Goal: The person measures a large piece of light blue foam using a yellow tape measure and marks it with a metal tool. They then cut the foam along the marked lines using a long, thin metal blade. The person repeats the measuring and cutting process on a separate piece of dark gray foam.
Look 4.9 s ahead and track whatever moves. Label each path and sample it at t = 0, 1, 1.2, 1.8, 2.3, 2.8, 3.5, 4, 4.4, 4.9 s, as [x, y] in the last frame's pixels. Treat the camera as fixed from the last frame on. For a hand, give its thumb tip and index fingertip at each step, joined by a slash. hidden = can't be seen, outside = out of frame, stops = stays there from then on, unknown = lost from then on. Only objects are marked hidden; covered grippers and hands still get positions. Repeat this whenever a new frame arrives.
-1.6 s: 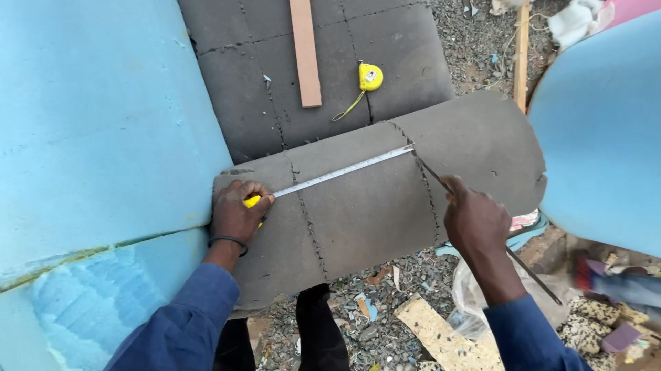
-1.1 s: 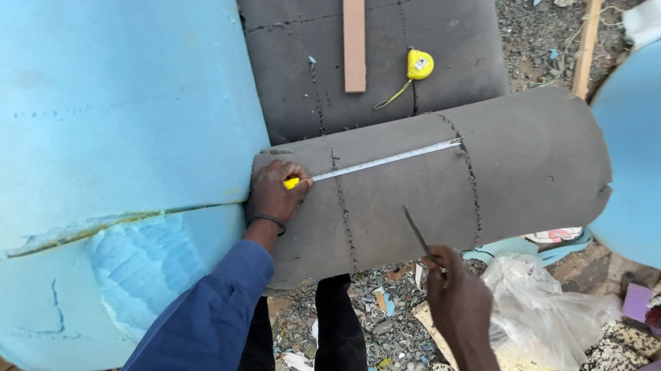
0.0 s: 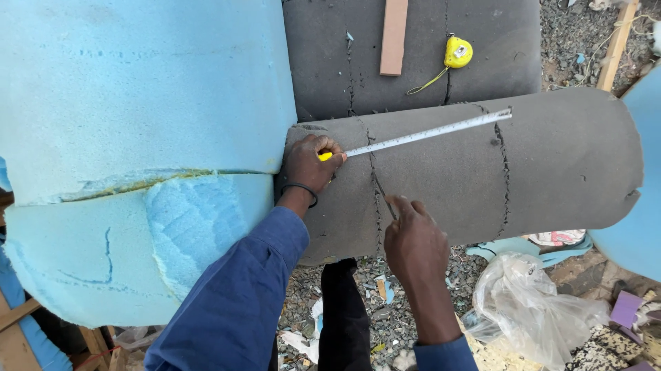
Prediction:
yellow tape measure: [325, 157] [324, 157] [330, 160] [330, 209] [327, 229] [306, 346] outside outside outside outside
long thin metal hacksaw blade: [393, 211] [403, 249] [451, 268] [499, 269] [427, 285] [400, 262] outside outside hidden hidden
left hand: [343, 157]/[338, 155] [342, 154]/[337, 156] [348, 159]/[343, 159] [346, 206]/[345, 205] [338, 223]/[337, 226] [298, 309]/[309, 310] outside outside outside outside
right hand: [397, 227]/[387, 202] [410, 261]/[408, 235] [455, 281]/[449, 272] [488, 261]/[488, 271] [426, 298]/[421, 292] [400, 283]/[400, 263] outside outside unknown

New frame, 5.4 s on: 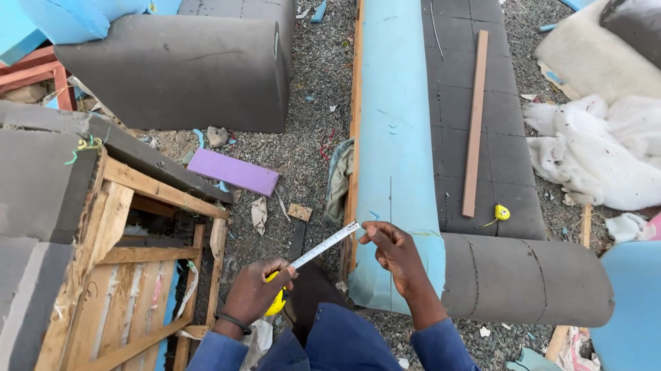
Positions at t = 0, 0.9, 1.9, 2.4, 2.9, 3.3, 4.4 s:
yellow tape measure: [275, 299] [333, 90] outside outside outside outside outside
long thin metal hacksaw blade: [391, 237] [425, 70] [395, 81] [401, 90] [406, 97] [404, 17] outside
left hand: [292, 268]/[288, 290] [355, 67]/[349, 79] outside outside outside outside outside
right hand: [372, 228]/[361, 224] [415, 53]/[406, 60] [400, 64]/[390, 80] unknown

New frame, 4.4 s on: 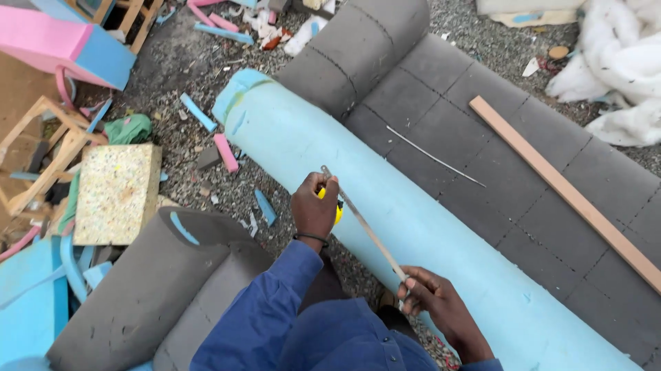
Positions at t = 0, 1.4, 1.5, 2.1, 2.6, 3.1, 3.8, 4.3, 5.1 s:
yellow tape measure: [335, 209] [288, 119] [279, 126] stops
long thin metal hacksaw blade: [378, 243] [299, 116] [297, 106] [249, 95] [249, 88] [243, 89] [256, 77] [265, 37] [253, 86]
left hand: [333, 179]/[330, 192] [297, 115]/[294, 110] [287, 102]/[282, 96] [246, 102]/[240, 97] [242, 89]/[233, 83] [264, 87]/[259, 81] [265, 76]/[265, 74] [271, 27]/[274, 37] [269, 84]/[265, 81]
right hand: [408, 277]/[395, 268] [293, 135]/[298, 140] [286, 127]/[293, 132] [235, 113]/[243, 117] [233, 106]/[242, 109] [231, 99]/[243, 105] [249, 89]/[257, 85] [260, 54]/[269, 65] [247, 97]/[255, 95]

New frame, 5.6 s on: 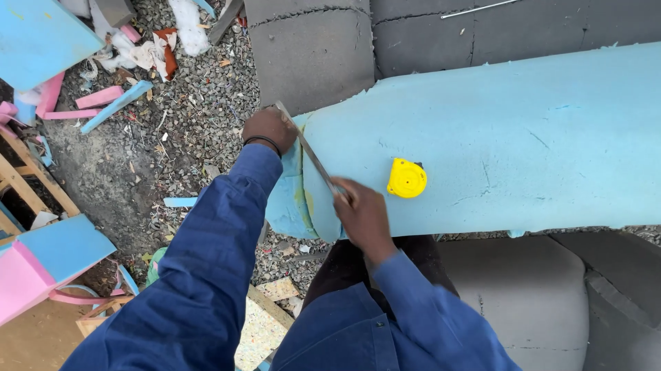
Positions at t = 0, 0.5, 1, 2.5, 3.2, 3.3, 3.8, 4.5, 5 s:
long thin metal hacksaw blade: [322, 172] [321, 181] [319, 183] [320, 212] [327, 226] [336, 233] [342, 237] [324, 237] [328, 238]
small light blue foam offcut: hidden [287, 125] [284, 150] [286, 185] [279, 200] [278, 202] [273, 221] [307, 211] [311, 218]
left hand: [284, 122]/[280, 131] [287, 123]/[288, 131] [299, 155]/[280, 157] [288, 191]/[276, 188] [274, 200]/[270, 203] [272, 204]/[269, 207] [257, 224]/[257, 226] [302, 230]/[293, 230] [306, 240]/[295, 246]
right hand: [338, 195]/[330, 179] [338, 201]/[329, 184] [343, 206]/[334, 187] [364, 245]/[357, 229] [364, 240]/[352, 226] [393, 253]/[380, 241] [398, 257]/[388, 244] [366, 248]/[341, 240] [376, 246]/[347, 240]

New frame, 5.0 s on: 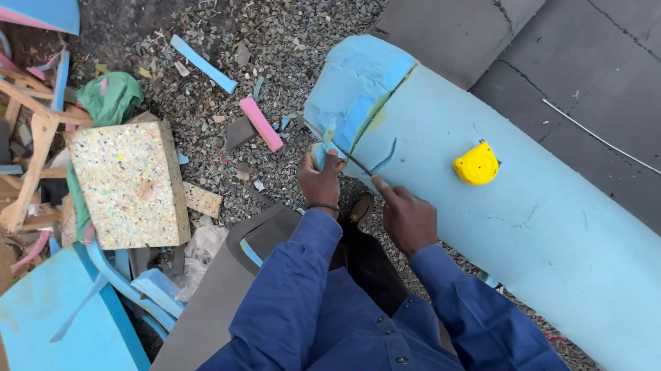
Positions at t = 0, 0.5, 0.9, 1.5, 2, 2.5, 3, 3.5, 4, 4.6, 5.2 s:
yellow tape measure: [476, 165] [476, 165] [476, 165] [476, 165] [476, 165] [476, 165] [476, 165] [470, 153] [454, 155] [442, 311] outside
long thin metal hacksaw blade: [357, 164] [389, 195] [396, 187] [399, 184] [401, 195] [408, 186] [426, 186] [512, 213] [480, 315] outside outside
small light blue foam offcut: [321, 151] [315, 175] [315, 178] [299, 185] [299, 185] [299, 185] [299, 185] hidden hidden hidden hidden
left hand: [329, 153]/[305, 154] [322, 178]/[305, 169] [315, 173]/[327, 186] [357, 174]/[348, 163] [361, 161]/[352, 161] [348, 172]/[347, 170] [438, 147]/[445, 161] [524, 172]/[518, 138] [472, 168]/[484, 158] outside outside
right hand: [390, 203]/[373, 178] [437, 241]/[429, 217] [447, 233]/[443, 229] [443, 236]/[443, 229] [448, 246]/[446, 238] [447, 248]/[446, 239] [433, 257]/[435, 248] [511, 226]/[504, 217] [481, 308]/[471, 304] outside/[469, 352] outside

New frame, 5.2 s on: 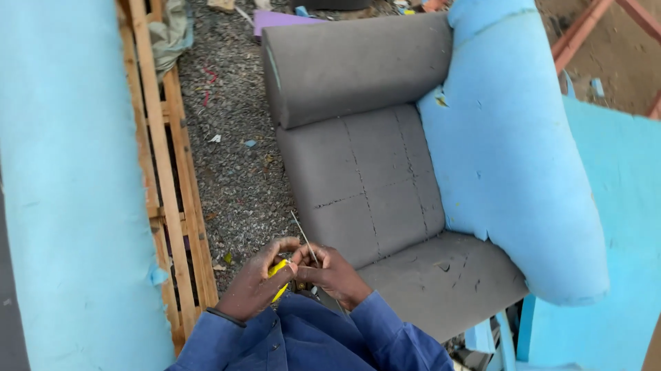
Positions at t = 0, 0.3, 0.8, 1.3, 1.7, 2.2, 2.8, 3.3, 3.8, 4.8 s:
yellow tape measure: [279, 278] [296, 276] [258, 320] [282, 315] [317, 332] outside [362, 347] [340, 346] stops
long thin metal hacksaw blade: [315, 258] [354, 289] [379, 336] [390, 360] outside [472, 354] [400, 342] [434, 312] [430, 306] [434, 309]
left hand: [296, 264]/[301, 242] [323, 270]/[326, 256] [288, 310]/[283, 322] [307, 297]/[304, 305] [333, 315]/[332, 325] [348, 360]/[350, 368] [372, 346]/[371, 350] [352, 345]/[353, 346] stops
right hand: [289, 272]/[294, 266] [331, 268]/[336, 269] [363, 324]/[361, 320] [379, 357]/[380, 345] [433, 369]/[435, 350] [473, 359]/[473, 356] [388, 344]/[384, 341] [422, 312]/[420, 309] [421, 310]/[418, 308] [440, 317]/[435, 319]

